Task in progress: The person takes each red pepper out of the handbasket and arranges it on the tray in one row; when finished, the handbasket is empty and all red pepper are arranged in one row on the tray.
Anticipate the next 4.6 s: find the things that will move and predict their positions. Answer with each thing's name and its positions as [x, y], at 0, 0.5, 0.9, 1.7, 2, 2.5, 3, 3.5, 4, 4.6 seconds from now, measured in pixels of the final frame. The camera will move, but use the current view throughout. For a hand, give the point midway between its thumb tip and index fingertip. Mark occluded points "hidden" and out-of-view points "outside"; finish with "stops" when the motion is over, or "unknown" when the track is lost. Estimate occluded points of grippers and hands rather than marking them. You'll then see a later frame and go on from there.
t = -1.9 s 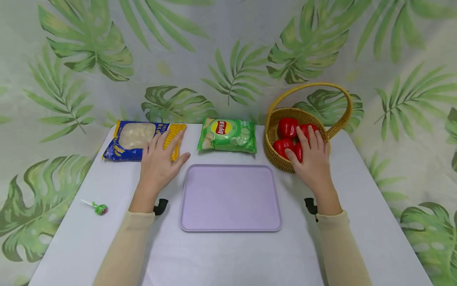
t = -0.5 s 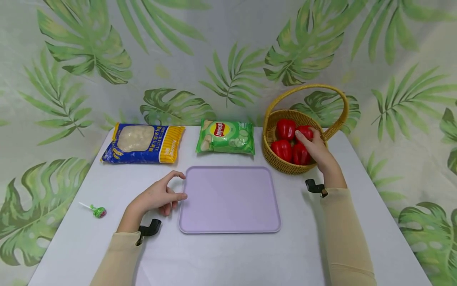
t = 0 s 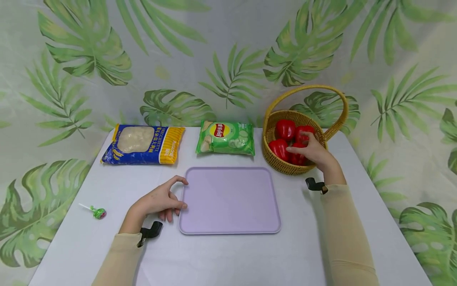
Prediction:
red bell pepper: [298, 156] [297, 153] [297, 152] [301, 148] [299, 146] [275, 149] [241, 155] [210, 164] [198, 176] [194, 178]
right hand: [297, 139] [295, 145] [296, 146] [301, 141] [298, 140] [277, 144] [244, 151] [212, 159] [197, 170] [192, 173]

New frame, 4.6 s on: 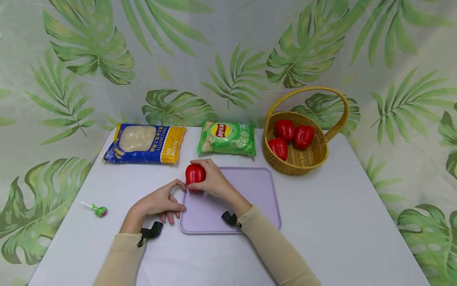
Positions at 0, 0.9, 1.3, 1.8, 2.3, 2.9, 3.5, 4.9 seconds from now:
red bell pepper: [278, 148] [278, 148] [278, 148] [278, 148] [278, 148] [279, 148] [278, 148] [287, 141]
right hand: [193, 173] [222, 148] [262, 134] [288, 131] [286, 137] [281, 140] [281, 142] [290, 134]

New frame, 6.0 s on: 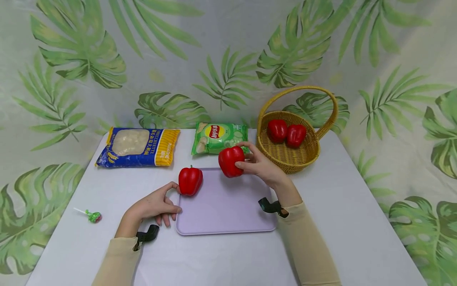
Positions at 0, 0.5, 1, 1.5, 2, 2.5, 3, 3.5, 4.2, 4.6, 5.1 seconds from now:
red bell pepper: [232, 161] [217, 174] [215, 178] stops
right hand: [239, 154] [224, 167] [220, 171] [219, 171] [244, 150] [290, 118] [307, 109] [303, 120] [301, 125] [299, 128] [298, 130]

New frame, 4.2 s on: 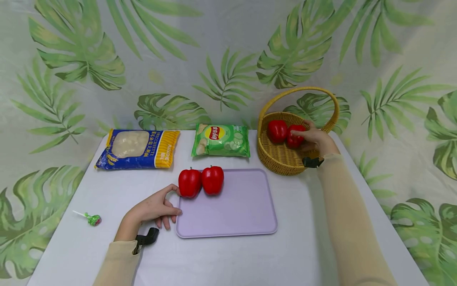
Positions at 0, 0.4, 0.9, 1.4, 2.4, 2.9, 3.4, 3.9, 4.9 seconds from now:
red bell pepper: [296, 137] [294, 136] [293, 137] [296, 132] [278, 134] [248, 162] [239, 174] stops
right hand: [301, 126] [300, 129] [299, 131] [301, 125] [284, 128] [256, 156] [244, 168] [241, 169] [275, 139]

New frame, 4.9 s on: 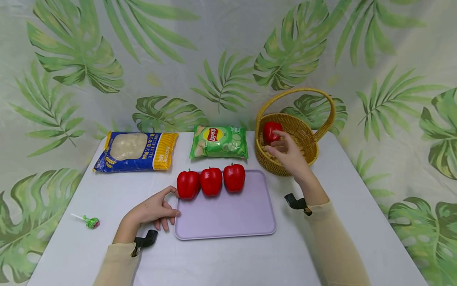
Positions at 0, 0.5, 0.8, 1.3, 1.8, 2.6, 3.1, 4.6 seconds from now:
right hand: [272, 139] [289, 113] [286, 113] [282, 121] [277, 124] [275, 126] [275, 127] [282, 126]

